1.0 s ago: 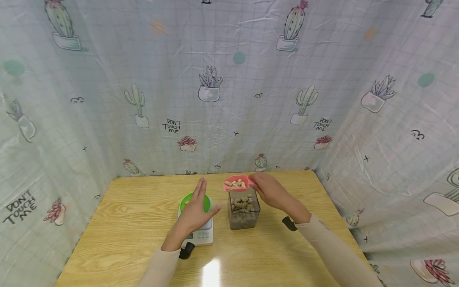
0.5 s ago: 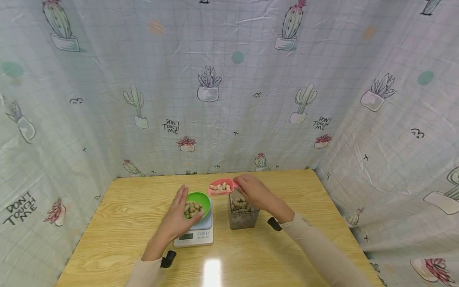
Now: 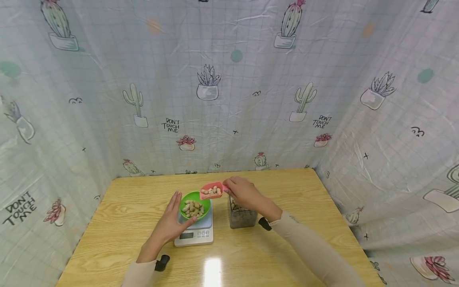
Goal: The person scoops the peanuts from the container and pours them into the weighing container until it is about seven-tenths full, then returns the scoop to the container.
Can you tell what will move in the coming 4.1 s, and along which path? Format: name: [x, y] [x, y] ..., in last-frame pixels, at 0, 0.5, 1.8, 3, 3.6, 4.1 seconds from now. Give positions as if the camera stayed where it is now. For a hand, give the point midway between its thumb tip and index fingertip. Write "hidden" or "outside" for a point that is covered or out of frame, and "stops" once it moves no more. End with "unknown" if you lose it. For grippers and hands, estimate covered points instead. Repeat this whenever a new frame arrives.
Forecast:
pink plastic scoop: [212, 191] [208, 194] [209, 192] [232, 185] [247, 190] [243, 197]
left hand: [186, 206] [187, 207] [188, 206] [191, 200] [201, 201] [210, 206]
right hand: [222, 189] [218, 194] [217, 189] [243, 187] [258, 192] [251, 196]

